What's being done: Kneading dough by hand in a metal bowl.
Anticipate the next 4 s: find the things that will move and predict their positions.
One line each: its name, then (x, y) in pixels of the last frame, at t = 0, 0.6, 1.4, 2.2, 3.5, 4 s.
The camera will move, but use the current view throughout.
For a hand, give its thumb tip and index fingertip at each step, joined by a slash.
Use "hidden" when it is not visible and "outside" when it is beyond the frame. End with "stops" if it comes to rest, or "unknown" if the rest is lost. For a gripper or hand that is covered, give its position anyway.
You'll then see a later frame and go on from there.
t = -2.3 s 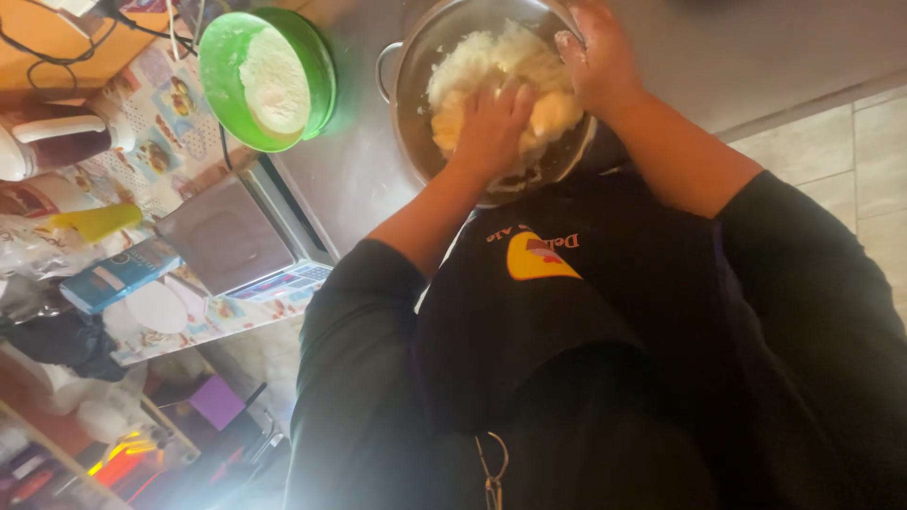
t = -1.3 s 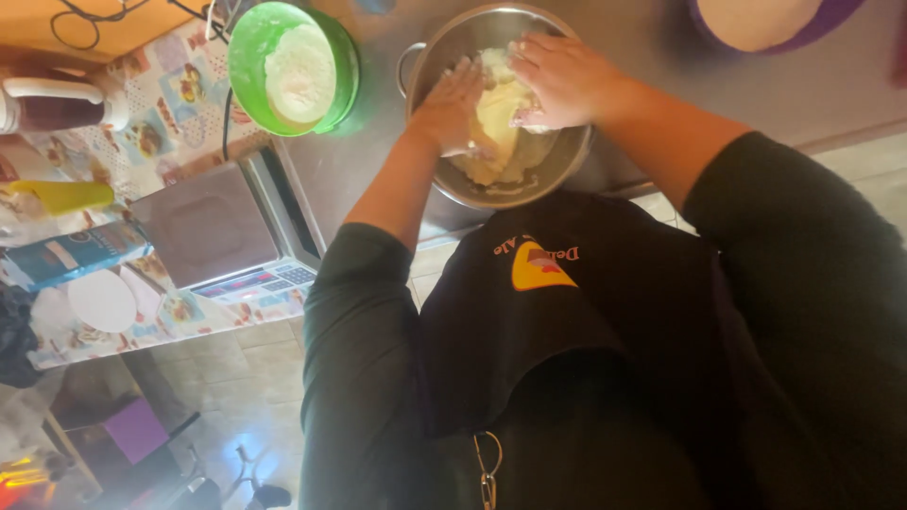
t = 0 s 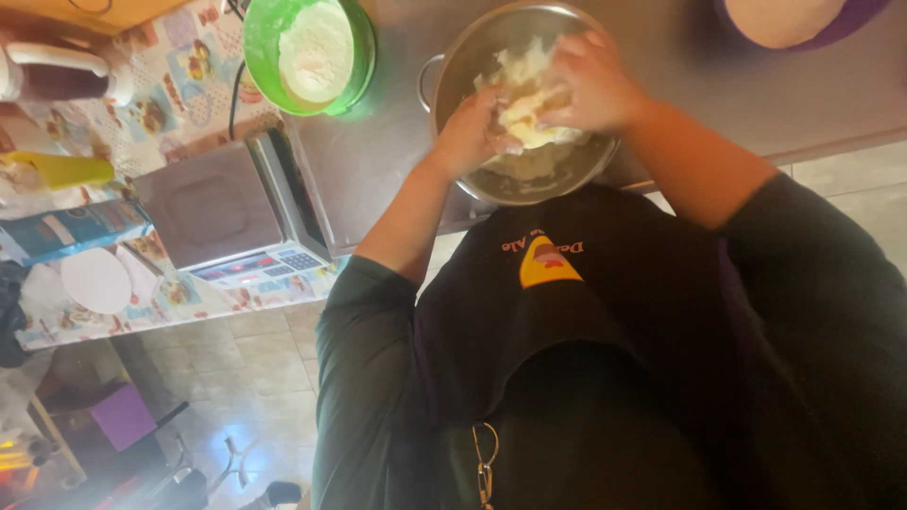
left hand: (515, 150)/(506, 101) (514, 172)/(513, 102) (495, 121)/(500, 107) (528, 161)/(517, 93) (508, 143)/(496, 121) (512, 153)/(505, 118)
right hand: (540, 125)/(548, 85) (535, 187)/(527, 116) (531, 118)/(526, 98) (541, 162)/(529, 92) (527, 148)/(523, 124) (534, 168)/(518, 118)

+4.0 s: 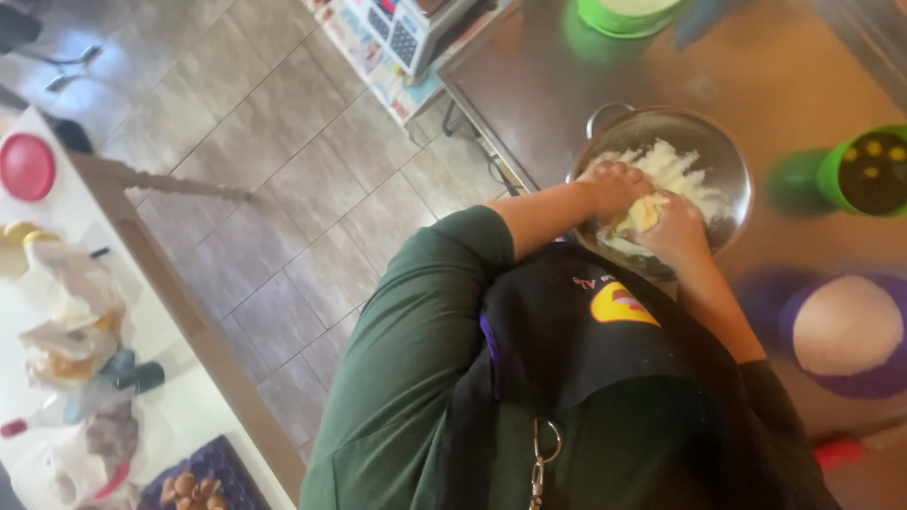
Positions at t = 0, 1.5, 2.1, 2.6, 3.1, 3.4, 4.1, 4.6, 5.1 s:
pale yellow dough: (645, 208) (654, 233) (649, 232) (648, 225) (655, 225) (658, 225) (695, 221) (673, 224) (697, 228)
left hand: (620, 212)/(649, 189) (622, 229)/(649, 203) (634, 224)/(653, 204) (643, 216)/(650, 203) (637, 206)/(639, 202) (640, 208)/(643, 202) (662, 245)/(689, 193) (677, 233)/(696, 220) (682, 241)/(682, 230)
right hand: (621, 239)/(652, 199) (637, 271)/(657, 231) (646, 263)/(657, 228) (654, 263)/(672, 235) (666, 268)/(678, 229) (660, 264)/(682, 218) (677, 244)/(716, 199) (674, 254)/(699, 189) (692, 254)/(740, 192)

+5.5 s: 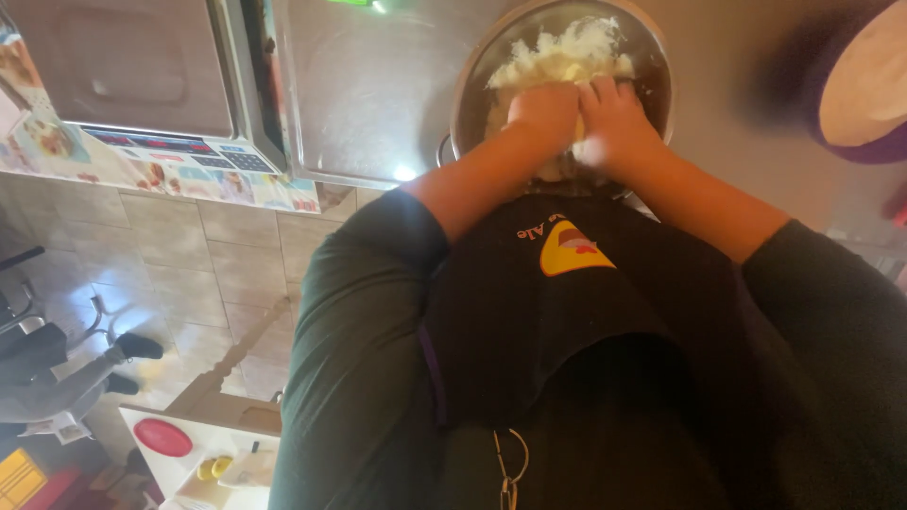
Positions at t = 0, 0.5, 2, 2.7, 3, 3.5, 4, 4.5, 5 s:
pale yellow dough: (575, 108) (572, 101) (550, 110) (544, 101) (542, 99) (547, 92) (557, 113) (555, 98) (556, 115)
left hand: (558, 115)/(550, 119) (545, 83)/(548, 68) (522, 105)/(532, 84) (538, 144)/(529, 86) (532, 131)/(539, 65) (530, 77)/(530, 82) (530, 80)/(534, 73) (553, 130)/(546, 39) (520, 140)/(545, 82)
right hand: (591, 143)/(577, 87) (575, 139)/(577, 71) (575, 118)/(575, 87) (546, 142)/(541, 45) (539, 144)/(529, 67) (553, 95)/(568, 86) (561, 135)/(585, 81) (554, 123)/(557, 74) (564, 174)/(562, 74)

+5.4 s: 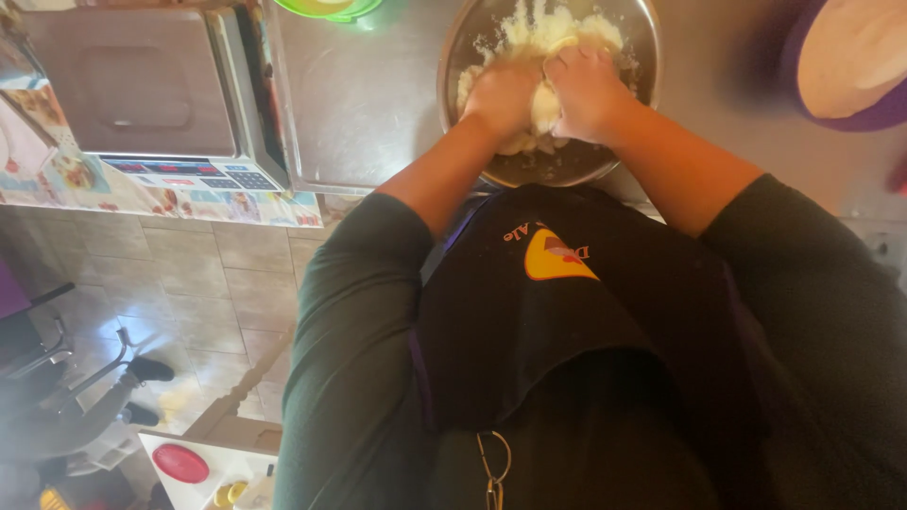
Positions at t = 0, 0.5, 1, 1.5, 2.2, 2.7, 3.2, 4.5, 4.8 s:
pale yellow dough: (544, 102) (558, 91) (565, 107) (555, 124) (558, 94) (567, 89) (560, 92) (558, 96) (550, 80)
left hand: (513, 123)/(536, 69) (531, 88)/(550, 55) (547, 124)/(548, 16) (541, 138)/(545, 105) (530, 97)/(540, 67) (564, 141)/(565, 26) (528, 99)/(536, 71) (538, 155)/(535, 44) (537, 133)/(545, 43)
right hand: (561, 123)/(547, 65) (571, 135)/(570, 75) (552, 45)/(552, 15) (539, 164)/(560, 89) (573, 113)/(583, 70) (577, 146)/(572, 36) (588, 109)/(580, 73) (571, 161)/(576, 33) (590, 94)/(573, 52)

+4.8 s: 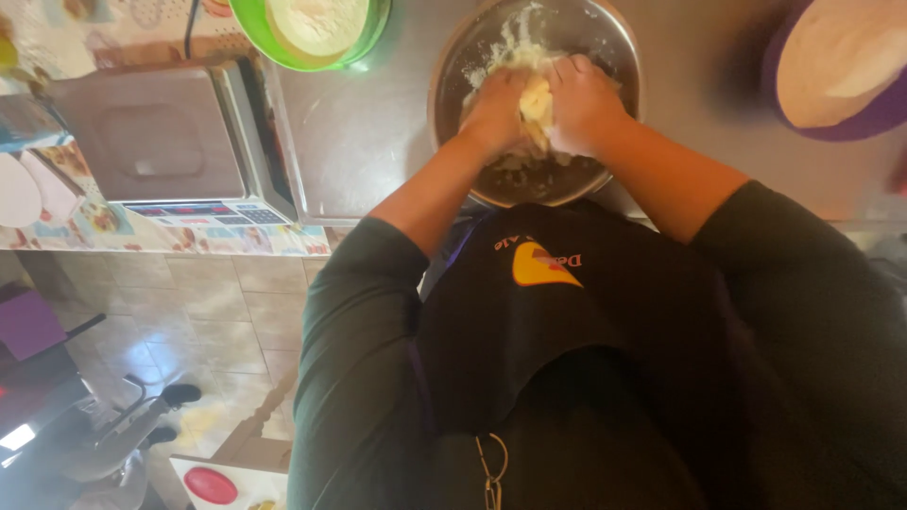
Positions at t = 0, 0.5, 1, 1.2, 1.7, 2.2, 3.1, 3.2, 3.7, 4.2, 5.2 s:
pale yellow dough: (534, 103) (529, 89) (538, 131) (538, 131) (530, 128) (536, 123) (547, 123) (553, 120) (594, 108) (603, 123) (567, 121)
metal mixing bowl: (536, 102) (536, 102) (536, 102) (536, 102) (536, 102) (536, 102) (574, 103) (568, 102) (570, 100) (585, 106) (594, 105)
left hand: (528, 154)/(527, 68) (512, 82)/(508, 64) (537, 176)/(522, 110) (528, 179)/(526, 63) (523, 118)/(517, 99) (511, 128)/(523, 75) (572, 102)/(596, 93) (592, 107)/(599, 82) (567, 114)/(589, 63) (599, 116)/(590, 90) (599, 112)/(600, 94)
right hand: (573, 114)/(554, 76) (554, 85)/(551, 61) (553, 172)/(546, 61) (560, 177)/(546, 66) (541, 133)/(550, 98) (564, 136)/(546, 67) (644, 75)/(645, 60) (643, 69)/(644, 52) (650, 73)/(655, 56) (662, 73)/(668, 54) (667, 89)/(675, 59)

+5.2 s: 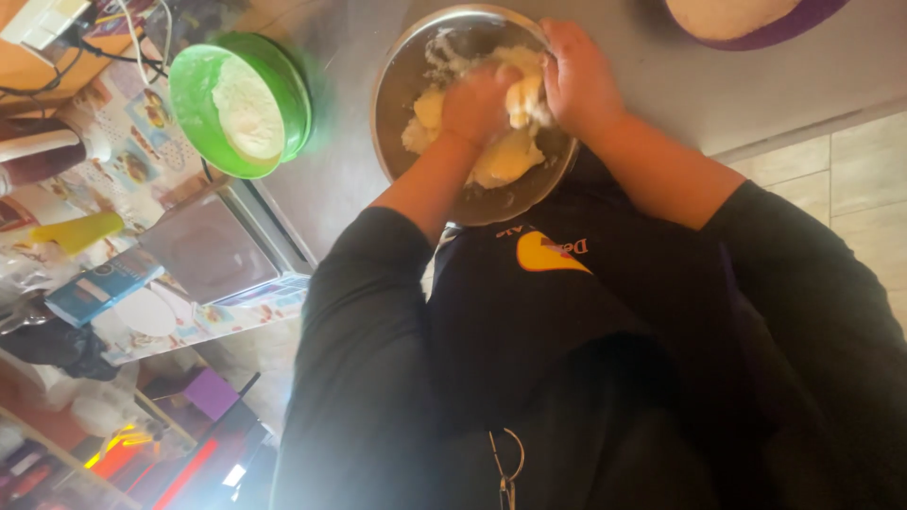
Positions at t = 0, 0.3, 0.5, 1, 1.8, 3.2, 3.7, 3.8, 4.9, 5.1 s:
pale yellow dough: (490, 120) (491, 118) (473, 92) (493, 119) (474, 114) (475, 143) (480, 135) (479, 128) (476, 150) (477, 148)
left hand: (519, 97)/(511, 79) (501, 108)/(507, 79) (484, 151)/(475, 99) (481, 78)/(441, 45) (513, 156)/(522, 117) (462, 168)/(458, 94) (481, 165)/(476, 143) (466, 158)/(455, 118) (472, 173)/(454, 116) (447, 159)/(450, 156)
right hand: (551, 60)/(543, 27) (545, 57)/(546, 22) (547, 55)/(550, 22) (549, 54)/(552, 20) (543, 67)/(537, 31) (494, 170)/(465, 84) (489, 131)/(478, 102) (491, 116)/(491, 109) (478, 167)/(450, 116) (483, 135)/(479, 112)

